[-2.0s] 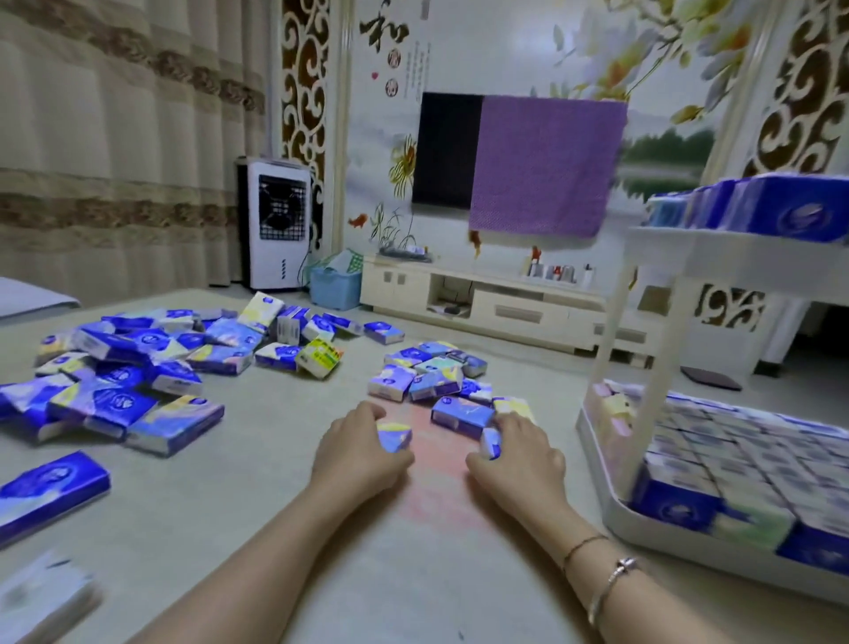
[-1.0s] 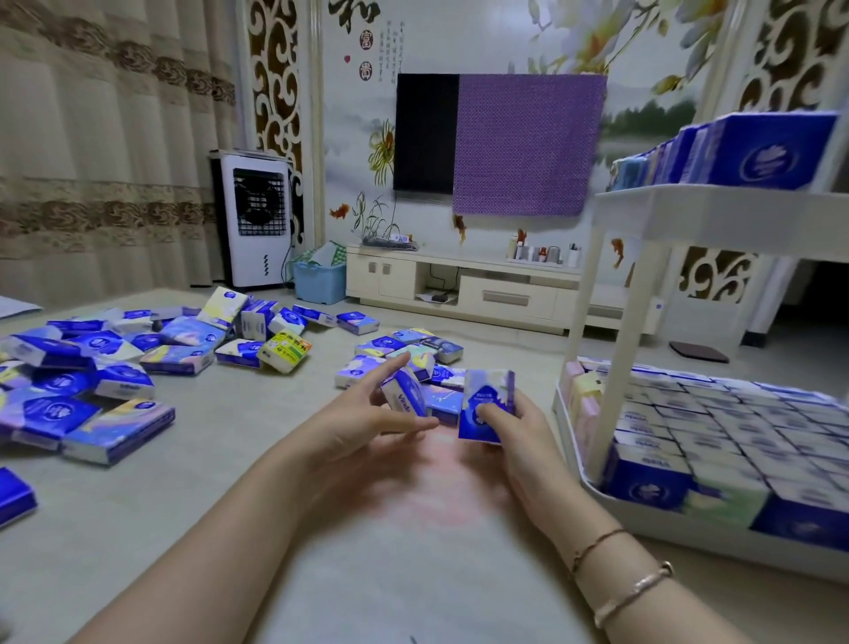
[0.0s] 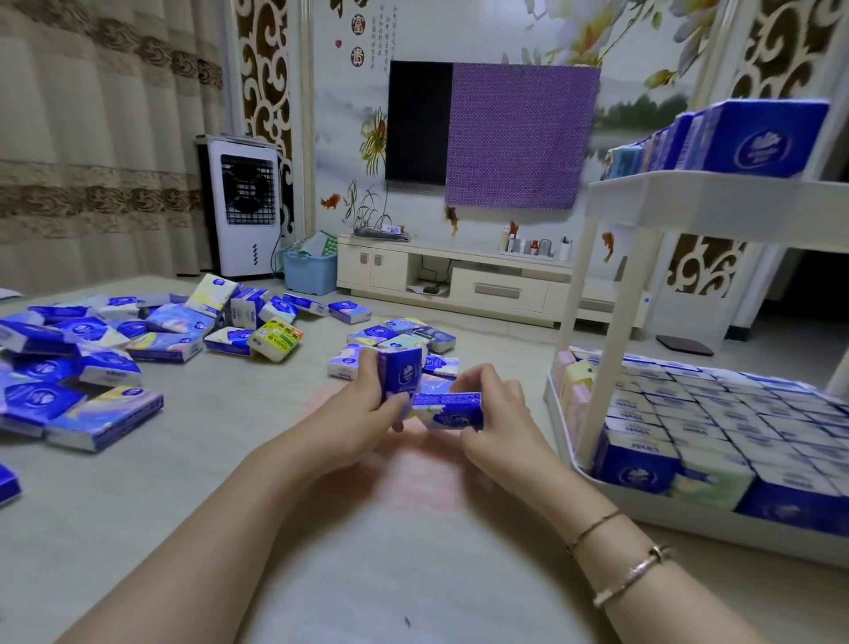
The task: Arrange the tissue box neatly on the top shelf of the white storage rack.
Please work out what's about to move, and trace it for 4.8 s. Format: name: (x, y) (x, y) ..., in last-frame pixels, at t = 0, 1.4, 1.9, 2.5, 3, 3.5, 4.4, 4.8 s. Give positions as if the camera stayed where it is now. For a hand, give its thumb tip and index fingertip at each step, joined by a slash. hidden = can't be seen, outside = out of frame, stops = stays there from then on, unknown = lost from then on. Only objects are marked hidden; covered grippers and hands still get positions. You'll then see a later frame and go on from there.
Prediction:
blue and pastel tissue pack: (401, 372) (406, 377) (518, 196) outside outside (821, 99) (705, 159) (709, 153)
dark blue and white tissue pack: (446, 410) (423, 402) (549, 248) outside outside (833, 115) (712, 169) (714, 162)
dark blue and cream tissue pack: hidden (475, 398) (768, 199) hidden outside outside (724, 197) (721, 194)
left hand: (407, 393)/(394, 372) (434, 432)/(416, 374) (585, 291)/(502, 202) outside outside (694, 93)/(723, 101) (689, 149)/(667, 181) (693, 148)/(665, 174)
right hand: (468, 428)/(451, 395) (475, 364)/(485, 387) (730, 210)/(729, 206) outside outside (827, 159)/(836, 116) (708, 207)/(702, 202) (722, 213)/(714, 202)

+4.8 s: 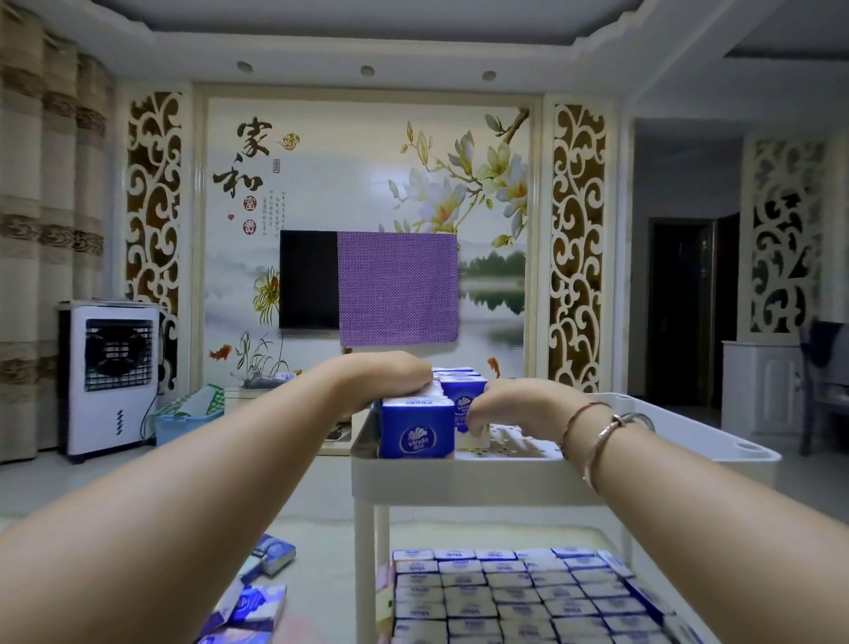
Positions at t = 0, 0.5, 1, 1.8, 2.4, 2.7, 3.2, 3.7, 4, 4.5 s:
light blue tissue pack: outside outside outside outside outside outside outside outside outside (2, 600)
blue, pink and yellow tissue pack: (205, 605) (205, 605) (205, 605) (205, 605) (205, 605) (195, 596) (184, 618) outside outside (57, 575)
lavender tissue pack: (144, 622) (144, 622) (144, 622) (144, 622) (144, 622) (144, 622) (144, 622) (144, 622) (150, 597) (98, 557)
left hand: (434, 380)/(428, 393) (408, 355)/(421, 366) (96, 558)/(167, 530) outside outside/(129, 627) outside/(124, 626) outside/(115, 637) (11, 642)/(24, 622) outside/(23, 615) (23, 508)/(99, 504)
right hand: (473, 427)/(470, 413) (486, 378)/(479, 337) (227, 533)/(180, 513) outside/(236, 626) outside/(193, 622) (196, 605)/(199, 557) (160, 623)/(181, 621) (149, 617)/(120, 567) (137, 633)/(162, 583) outside/(104, 513)

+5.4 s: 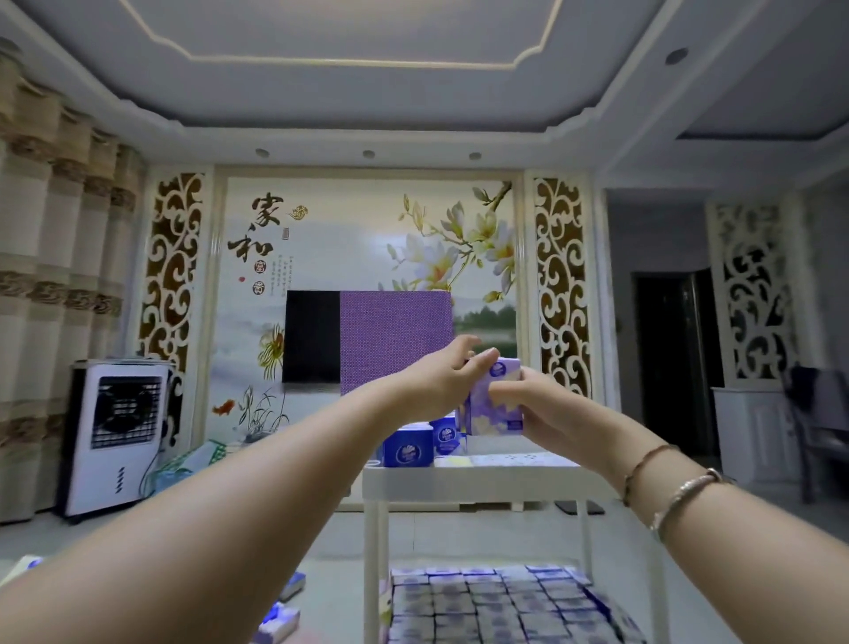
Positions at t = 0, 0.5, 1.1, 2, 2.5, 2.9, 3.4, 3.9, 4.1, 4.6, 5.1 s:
dark blue and cream tissue pack: (446, 436) (446, 436) (447, 437) (450, 439) (446, 442) (459, 446) (459, 445) hidden hidden hidden hidden
light blue tissue pack: (467, 405) (496, 436) (490, 442) (476, 444) (473, 445) (470, 443) (467, 441) (464, 439) (453, 440) (440, 443) hidden
blue, pink and yellow tissue pack: (478, 398) (506, 433) (501, 441) (489, 442) (483, 444) hidden hidden hidden hidden hidden hidden
lavender tissue pack: (496, 396) (521, 435) (519, 443) (510, 442) (510, 442) (500, 444) (502, 441) (513, 435) (505, 436) (466, 440) (460, 444)
left hand: (498, 350)/(485, 341) (473, 441)/(464, 438) (462, 465)/(450, 455) (446, 417)/(454, 404) (455, 414)/(457, 410) (451, 426)/(474, 423) (440, 449)/(455, 442) (474, 429)/(447, 426) (464, 412)/(449, 415) (436, 418)/(453, 404) (460, 417)/(474, 417)
right hand: (477, 404)/(461, 384) (513, 449)/(508, 432) (510, 458)/(506, 451) (505, 459)/(498, 451) (513, 459)/(501, 452) (502, 462)/(489, 455) (502, 453)/(494, 451) (503, 437)/(505, 443) (502, 441)/(504, 441) (471, 456)/(469, 449) (466, 459)/(484, 468)

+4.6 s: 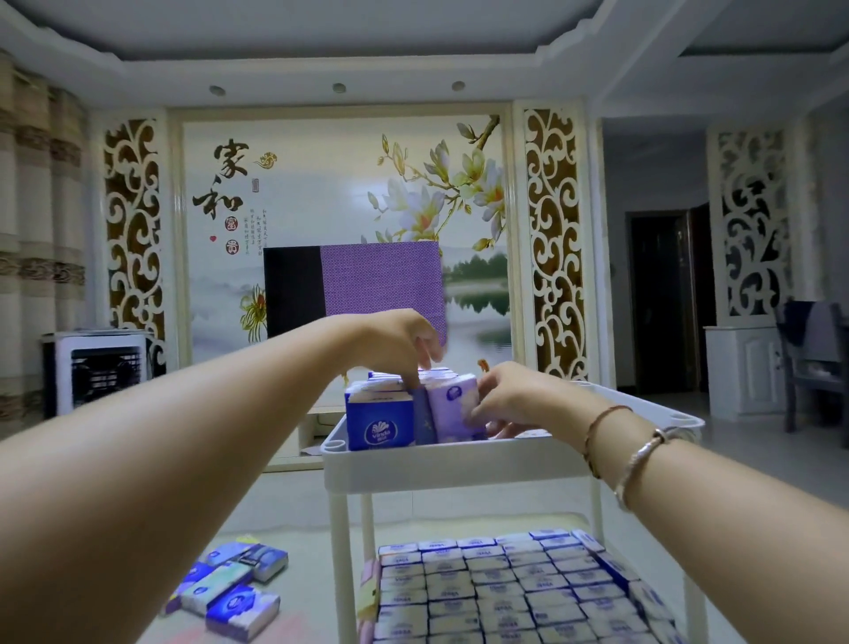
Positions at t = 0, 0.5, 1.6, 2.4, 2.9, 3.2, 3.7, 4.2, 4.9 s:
blue, pink and yellow tissue pack: hidden hidden (466, 392) (444, 408) (440, 413) stops
lavender tissue pack: (455, 408) (448, 414) (426, 413) hidden hidden hidden hidden hidden hidden
left hand: (418, 381)/(438, 363) (447, 379)/(465, 377) (422, 392)/(430, 374) (384, 360)/(390, 402) unknown
right hand: (463, 425)/(460, 416) (455, 431)/(479, 439) (489, 404)/(453, 403) (434, 422)/(426, 408) (449, 431)/(434, 414) unknown

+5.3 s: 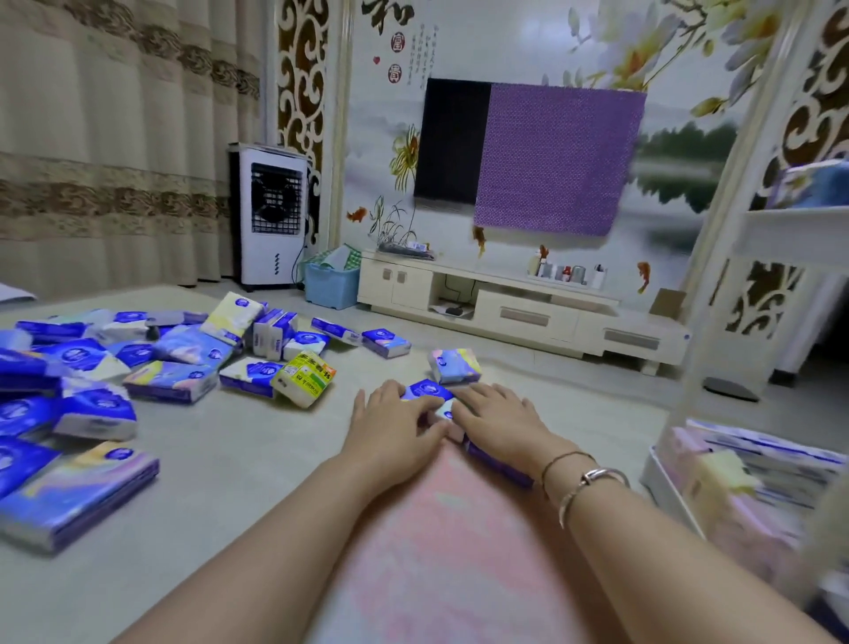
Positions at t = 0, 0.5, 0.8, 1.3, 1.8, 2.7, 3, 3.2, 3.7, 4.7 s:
dark blue and yellow tissue pack: (426, 393) (455, 527) (459, 562) (473, 513) (543, 552) (582, 575) (600, 557) (730, 574) hidden outside
mint green tissue pack: (450, 417) (515, 578) (541, 616) (593, 558) (586, 585) (618, 601) (652, 585) (823, 614) hidden hidden
dark blue and white tissue pack: (499, 463) outside outside outside outside outside outside hidden hidden hidden
dark patterned tissue pack: hidden (528, 507) (554, 514) stops
left hand: (444, 414)/(444, 392) (474, 583)/(447, 477) (474, 619)/(449, 488) (482, 568)/(493, 477) (593, 639)/(563, 446) outside/(609, 498) outside/(631, 534) outside unknown
right hand: (457, 402)/(446, 389) (552, 520)/(505, 492) (545, 609)/(530, 564) (614, 529)/(623, 584) (612, 524)/(546, 579) (685, 504)/(664, 573) (621, 620)/(615, 534) (730, 562)/(713, 533) unknown

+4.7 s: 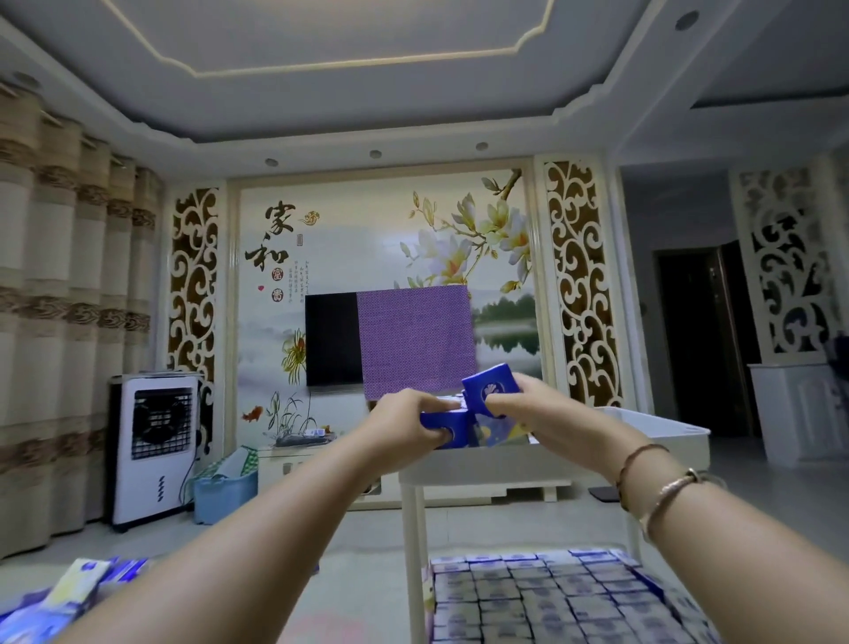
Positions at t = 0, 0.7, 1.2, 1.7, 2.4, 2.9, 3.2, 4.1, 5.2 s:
dark blue and yellow tissue pack: (495, 402) (486, 408) (484, 424) (479, 423) (479, 423) hidden hidden hidden hidden
blue, white and yellow tissue pack: (82, 643) (82, 643) (82, 643) (82, 643) (82, 643) (82, 643) (82, 643) outside outside
left hand: (453, 427)/(460, 398) (457, 427)/(460, 396) (466, 429)/(464, 387) (450, 429)/(428, 377) outside outside outside outside outside/(171, 638)
right hand: (474, 408)/(474, 398) (488, 431)/(485, 384) (484, 421)/(477, 395) (483, 438)/(489, 375) (129, 617)/(119, 583) outside outside outside/(149, 642) outside/(203, 634)

